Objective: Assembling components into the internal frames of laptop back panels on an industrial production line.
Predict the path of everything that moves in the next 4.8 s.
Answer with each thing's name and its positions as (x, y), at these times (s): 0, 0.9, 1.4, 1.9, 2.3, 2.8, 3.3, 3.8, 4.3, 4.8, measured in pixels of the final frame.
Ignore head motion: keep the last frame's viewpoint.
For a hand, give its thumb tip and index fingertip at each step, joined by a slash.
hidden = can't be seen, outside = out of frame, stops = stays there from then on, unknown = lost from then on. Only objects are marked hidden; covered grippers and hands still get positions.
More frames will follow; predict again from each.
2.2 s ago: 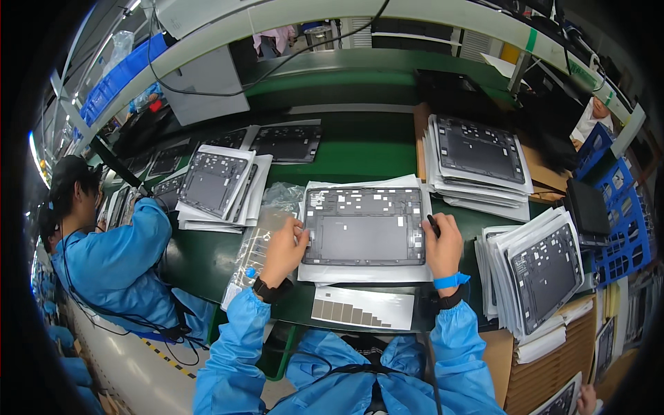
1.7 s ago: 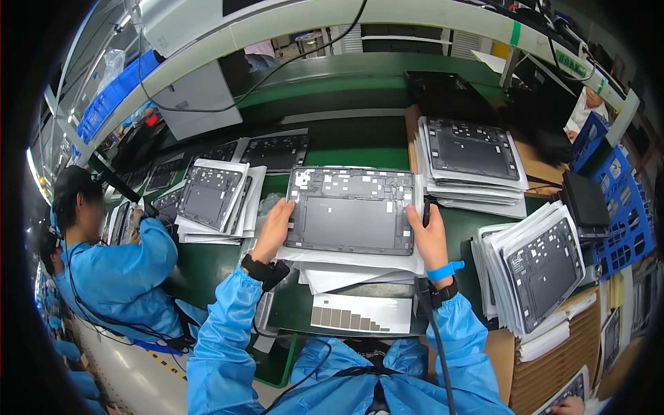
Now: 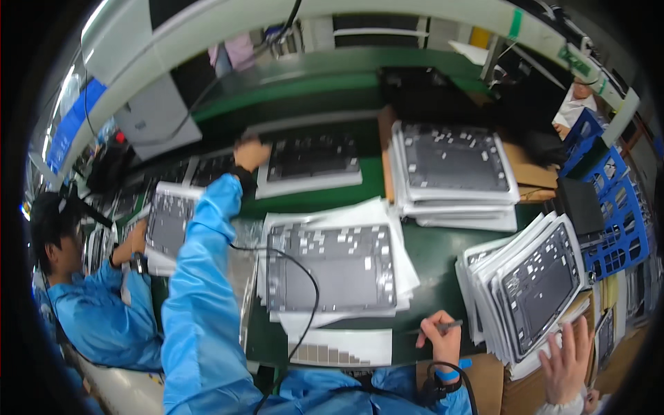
black tweezers: (438, 328) (372, 342) (371, 338) (367, 343) (364, 346) (422, 231) (408, 226) (405, 224) (414, 220) (407, 256)
left hand: (246, 150)/(237, 146) (344, 378)/(345, 357) (343, 380)/(346, 358) (341, 380)/(345, 359) (338, 380)/(342, 357) (320, 348)/(333, 320) (349, 255)/(358, 234) (352, 254)/(361, 233) (357, 253)/(369, 233) (263, 277)/(251, 264)
right hand: (418, 321)/(420, 329) (358, 344)/(363, 338) (357, 341)/(361, 337) (353, 343)/(357, 340) (350, 344)/(354, 341) (411, 226)/(410, 227) (397, 220)/(398, 222) (396, 219)/(396, 220) (408, 212)/(409, 216) (395, 257)/(401, 257)

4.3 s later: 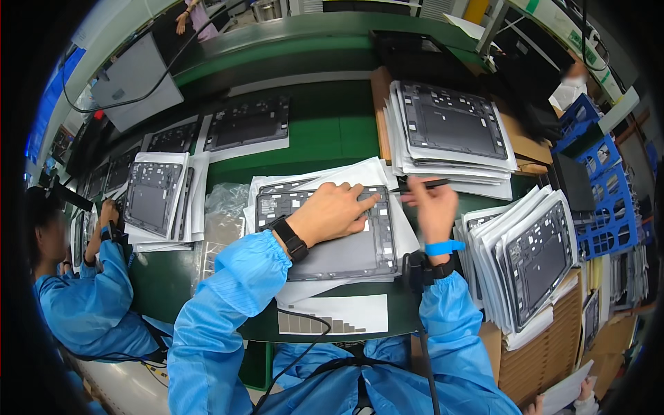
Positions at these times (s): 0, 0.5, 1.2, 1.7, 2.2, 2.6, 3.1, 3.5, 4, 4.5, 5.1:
dark gray back panel with white liner: (326, 232) (322, 233) (329, 223) (342, 228) (339, 265) (278, 154) (296, 123) (295, 117) stops
black tweezers: (420, 187) (412, 222) (420, 216) (424, 222) (436, 247) (454, 247) (445, 276) (430, 284) (375, 306) (371, 307) (443, 223)
left hand: (362, 216)/(375, 196) (264, 238)/(252, 224) (260, 242)/(257, 240) (271, 256)/(266, 252) (274, 305)/(286, 284) (220, 170)/(223, 157) (259, 128)/(252, 121) (288, 319)/(295, 291) (345, 347)/(344, 320) (346, 348)/(345, 321) (332, 323)/(338, 296)
right hand: (416, 177)/(415, 182) (400, 222)/(406, 222) (406, 211)/(412, 211) (402, 227)/(404, 219) (410, 251)/(407, 240) (452, 236)/(425, 235) (441, 263)/(433, 279) (417, 288)/(417, 279) (364, 309)/(369, 301) (357, 308)/(362, 303) (429, 217)/(430, 216)

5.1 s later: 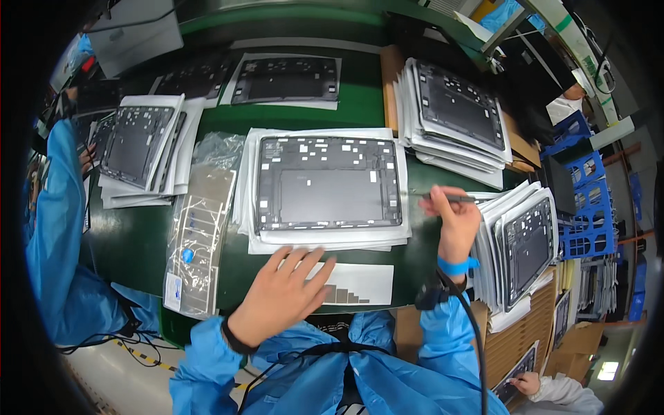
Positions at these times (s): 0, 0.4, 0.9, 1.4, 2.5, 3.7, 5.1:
dark gray back panel with white liner: (328, 183) (328, 183) (328, 183) (328, 183) (328, 187) (339, 170) (323, 92)
black tweezers: (448, 198) (430, 165) (419, 157) (417, 156) (409, 195) (441, 182) (453, 261)
left hand: (327, 292)/(336, 263) (340, 241)/(354, 209) (363, 178)/(375, 156) (362, 176)/(375, 155) (254, 214)/(248, 195) (246, 186)/(264, 174) (274, 82)/(267, 81)
right hand: (436, 191)/(435, 190) (419, 156)/(419, 158) (409, 151)/(409, 154) (405, 150)/(407, 153) (397, 185)/(401, 187) (422, 172)/(414, 164) (456, 241)/(430, 243)

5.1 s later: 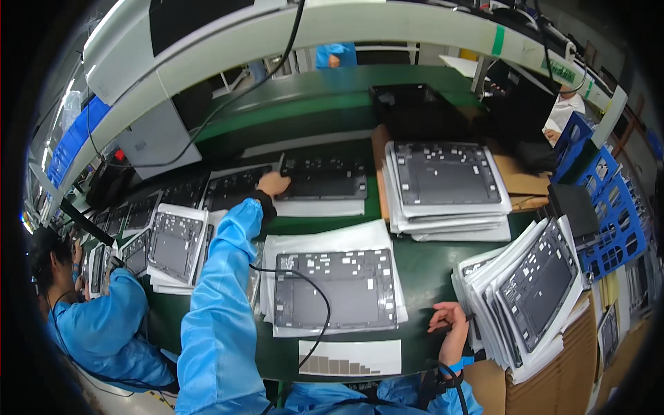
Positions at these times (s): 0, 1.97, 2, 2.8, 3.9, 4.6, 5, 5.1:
dark gray back panel with white liner: (323, 178) (246, 191) stops
black tweezers: (456, 323) (389, 364) (388, 367) (377, 359) (365, 356) (418, 304) (412, 242) (408, 240)
left hand: (276, 179)/(270, 178) (351, 396)/(346, 377) (353, 397)/(349, 380) (342, 391)/(338, 366) (342, 390)/(339, 366) (330, 387)/(330, 362) (353, 292)/(364, 272) (355, 283)/(364, 264)
right hand: (457, 303)/(433, 310) (394, 367)/(395, 355) (384, 374)/(386, 361) (364, 361)/(368, 353) (352, 357)/(355, 351) (401, 302)/(403, 299) (400, 239)/(403, 240) (398, 238)/(400, 239)

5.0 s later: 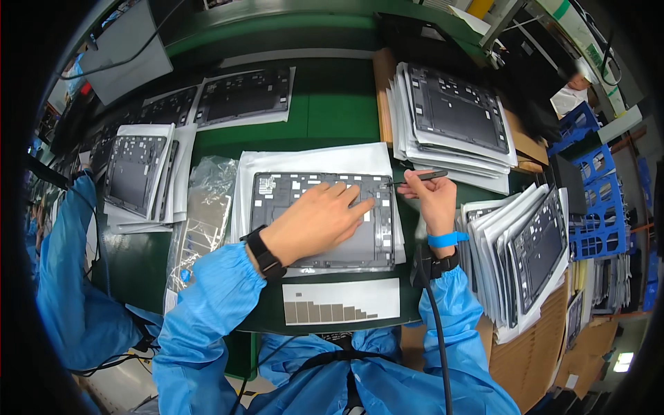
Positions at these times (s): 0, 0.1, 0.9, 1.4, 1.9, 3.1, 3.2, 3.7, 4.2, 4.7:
dark gray back panel with white liner: (323, 221) (323, 221) (323, 221) (323, 221) (326, 218) (281, 102) (292, 101) (294, 97) (245, 94) (245, 94)
black tweezers: (420, 178) (416, 175) (414, 181) (450, 178) (404, 214) (414, 225) (422, 226) (422, 231) (438, 279) (359, 301)
left hand: (354, 225)/(370, 202) (355, 215)/(368, 194) (362, 209)/(378, 184) (364, 212)/(378, 188) (295, 220)/(291, 194) (238, 89)/(236, 89) (251, 89)/(247, 86) (311, 132)/(308, 120) (282, 279)/(285, 239) (324, 337)/(321, 308)
right hand: (409, 173)/(409, 175) (406, 171)/(406, 173) (403, 176)/(403, 180) (437, 170)/(434, 175) (386, 216)/(399, 210) (406, 217)/(406, 224) (413, 217)/(411, 225) (415, 219)/(413, 228) (425, 273)/(419, 274) (348, 302)/(350, 295)

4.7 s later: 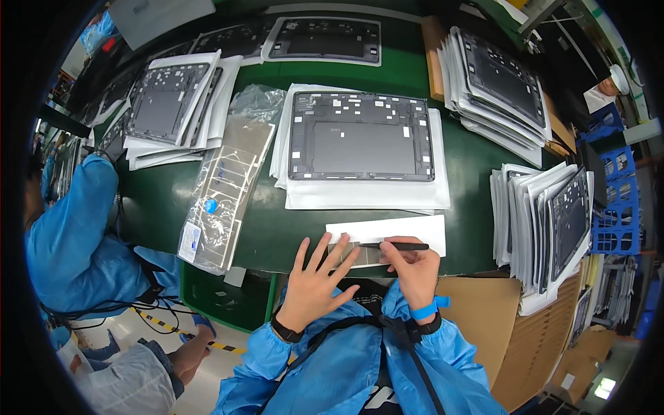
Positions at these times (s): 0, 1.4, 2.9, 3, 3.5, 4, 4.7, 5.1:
dark gray back panel with white liner: (360, 136) (360, 136) (360, 136) (360, 136) (363, 150) (370, 152) (343, 45) (354, 51)
black tweezers: (397, 246) (471, 128) (470, 130) (483, 136) (446, 164) (447, 155) (498, 180) (494, 215)
left hand: (353, 286)/(356, 251) (374, 213)/(394, 180) (397, 154)/(412, 131) (397, 155)/(411, 131) (290, 174)/(280, 159) (295, 163)/(281, 162) (286, 38)/(292, 39) (297, 39)/(289, 42)
right hand: (386, 245)/(388, 240) (463, 120)/(460, 123) (461, 120)/(458, 127) (472, 124)/(467, 131) (435, 159)/(441, 158) (433, 146)/(431, 151) (503, 164)/(478, 164) (501, 198)/(475, 205)

